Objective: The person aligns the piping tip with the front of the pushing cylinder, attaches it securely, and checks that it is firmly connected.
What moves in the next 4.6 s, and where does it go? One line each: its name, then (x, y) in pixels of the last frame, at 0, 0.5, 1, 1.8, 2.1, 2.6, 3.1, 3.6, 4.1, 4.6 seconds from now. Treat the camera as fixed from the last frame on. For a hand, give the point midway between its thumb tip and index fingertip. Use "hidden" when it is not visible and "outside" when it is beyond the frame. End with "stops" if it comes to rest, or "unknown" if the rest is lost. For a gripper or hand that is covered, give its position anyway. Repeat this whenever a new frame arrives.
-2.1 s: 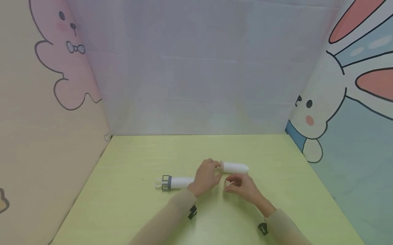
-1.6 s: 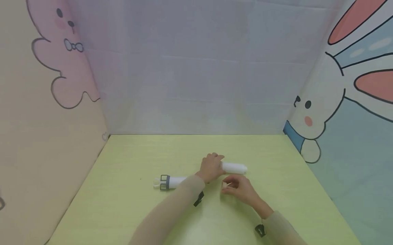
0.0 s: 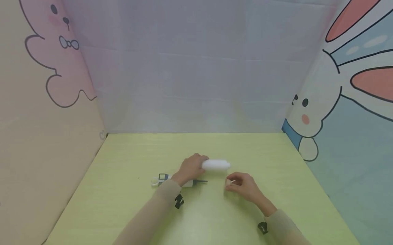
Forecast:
white pushing cylinder with beige collar: (211, 165) (203, 174) (202, 179) (201, 179) (201, 178) (202, 177) (200, 177) stops
beige piping tip: (230, 182) (229, 181) (227, 180) (225, 178) (225, 179) (225, 178) (225, 177) stops
left hand: (206, 165) (198, 174) (198, 179) (198, 178) (198, 178) (199, 177) (197, 176) stops
right hand: (225, 184) (225, 183) (223, 182) (220, 180) (220, 180) (221, 177) (220, 177) (220, 178) (220, 176) (219, 175)

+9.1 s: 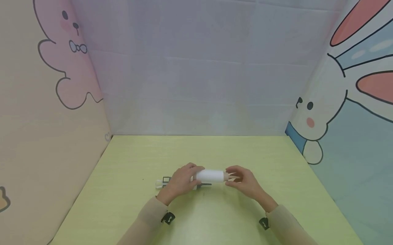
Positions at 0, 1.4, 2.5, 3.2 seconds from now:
white pushing cylinder with beige collar: (204, 176) (207, 174) (217, 167) (219, 169)
beige piping tip: (228, 176) (230, 175) (240, 168) (241, 171)
left hand: (201, 176) (203, 174) (214, 167) (213, 170)
right hand: (225, 177) (226, 176) (235, 167) (236, 170)

